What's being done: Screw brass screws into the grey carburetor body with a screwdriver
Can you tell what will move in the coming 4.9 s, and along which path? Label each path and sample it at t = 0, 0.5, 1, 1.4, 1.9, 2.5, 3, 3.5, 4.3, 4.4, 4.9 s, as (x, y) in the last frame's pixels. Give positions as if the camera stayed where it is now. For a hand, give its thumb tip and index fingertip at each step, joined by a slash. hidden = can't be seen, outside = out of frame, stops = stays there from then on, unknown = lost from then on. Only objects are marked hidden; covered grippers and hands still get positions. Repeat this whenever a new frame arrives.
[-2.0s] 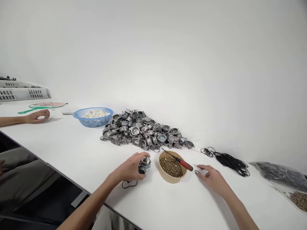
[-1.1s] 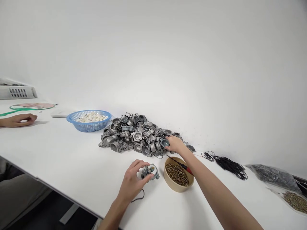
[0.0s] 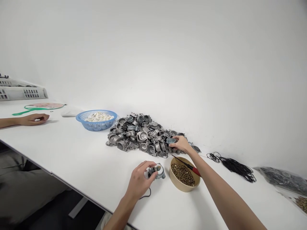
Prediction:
grey carburetor body: (155, 171) (156, 172) (163, 179) (159, 179) (162, 178) (164, 178) (166, 179) (168, 180) stops
grey carburetor bowl cover: (171, 141) (174, 140) (164, 161) (162, 170) (166, 175) stops
small brass screw: hidden hidden hidden hidden hidden hidden (179, 168) (174, 174) (171, 169) stops
left hand: (155, 170)/(156, 167) (158, 177)/(156, 162) (164, 186)/(160, 163) (165, 185)/(161, 163) (164, 186)/(161, 163) (164, 183)/(162, 159) (160, 173)/(160, 157) (169, 180)/(170, 178) (163, 178)/(165, 180) (163, 180)/(165, 182) (163, 182)/(165, 182)
right hand: (170, 142)/(170, 140) (171, 144)/(173, 137) (171, 168)/(164, 164) (166, 175)/(161, 171) (183, 172)/(179, 175) (184, 173)/(180, 177) (183, 169)/(181, 174) (178, 171)/(176, 175) (174, 168)/(174, 170) (172, 169)/(173, 170) (172, 170)/(172, 170)

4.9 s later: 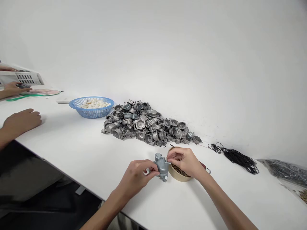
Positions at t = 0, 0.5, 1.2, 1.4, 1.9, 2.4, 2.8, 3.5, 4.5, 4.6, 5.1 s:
red-handled screwdriver: (173, 147) (173, 147) (192, 155) (199, 142) (192, 147) (189, 148) (187, 148) (184, 145) (184, 145) (184, 145) (188, 146)
left hand: (157, 172)/(158, 173) (157, 173)/(157, 170) (162, 177)/(162, 157) (162, 176)/(162, 157) (162, 177)/(164, 155) (162, 176)/(164, 157) (163, 176)/(163, 157) (163, 177)/(166, 156) (162, 175)/(168, 158) stops
right hand: (167, 160)/(168, 160) (169, 166)/(169, 165) (198, 159)/(196, 159) (200, 141)/(200, 141) (198, 144)/(192, 141) (193, 144)/(187, 142) (191, 147)/(181, 147) (182, 148)/(176, 135) (181, 148)/(179, 134) stops

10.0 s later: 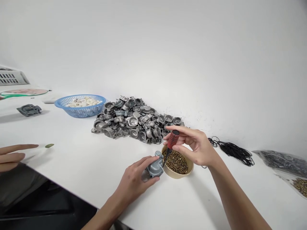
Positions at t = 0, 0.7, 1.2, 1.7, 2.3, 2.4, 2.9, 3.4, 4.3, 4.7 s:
red-handled screwdriver: (171, 144) (175, 144) (164, 148) (158, 150) (159, 149) (159, 149) (159, 150) hidden (158, 149) (156, 150)
right hand: (171, 147)/(165, 128) (177, 144)/(182, 126) (166, 151)/(168, 133) (167, 153)/(160, 133) (166, 153)/(160, 137) (166, 153)/(160, 137) (166, 156)/(158, 142) (164, 158)/(157, 146) (163, 155)/(156, 140) (162, 157)/(158, 140)

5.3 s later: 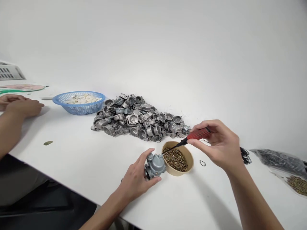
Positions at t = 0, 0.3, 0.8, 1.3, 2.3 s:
grey carburetor body: (153, 169) (154, 168) (157, 173) (172, 178) (240, 162)
grey carburetor bowl cover: (157, 164) (157, 164) (160, 169) (177, 176) (245, 158)
red-handled screwdriver: (189, 139) (191, 153) (189, 155) stops
left hand: (155, 176)/(154, 151) (151, 173)/(152, 151) (149, 178)/(157, 154) (145, 180)/(155, 163) (134, 172)/(137, 171)
right hand: (187, 141)/(194, 131) (190, 153)/(196, 159) (180, 167)/(178, 155) (173, 186)/(176, 162) (233, 155)/(247, 150)

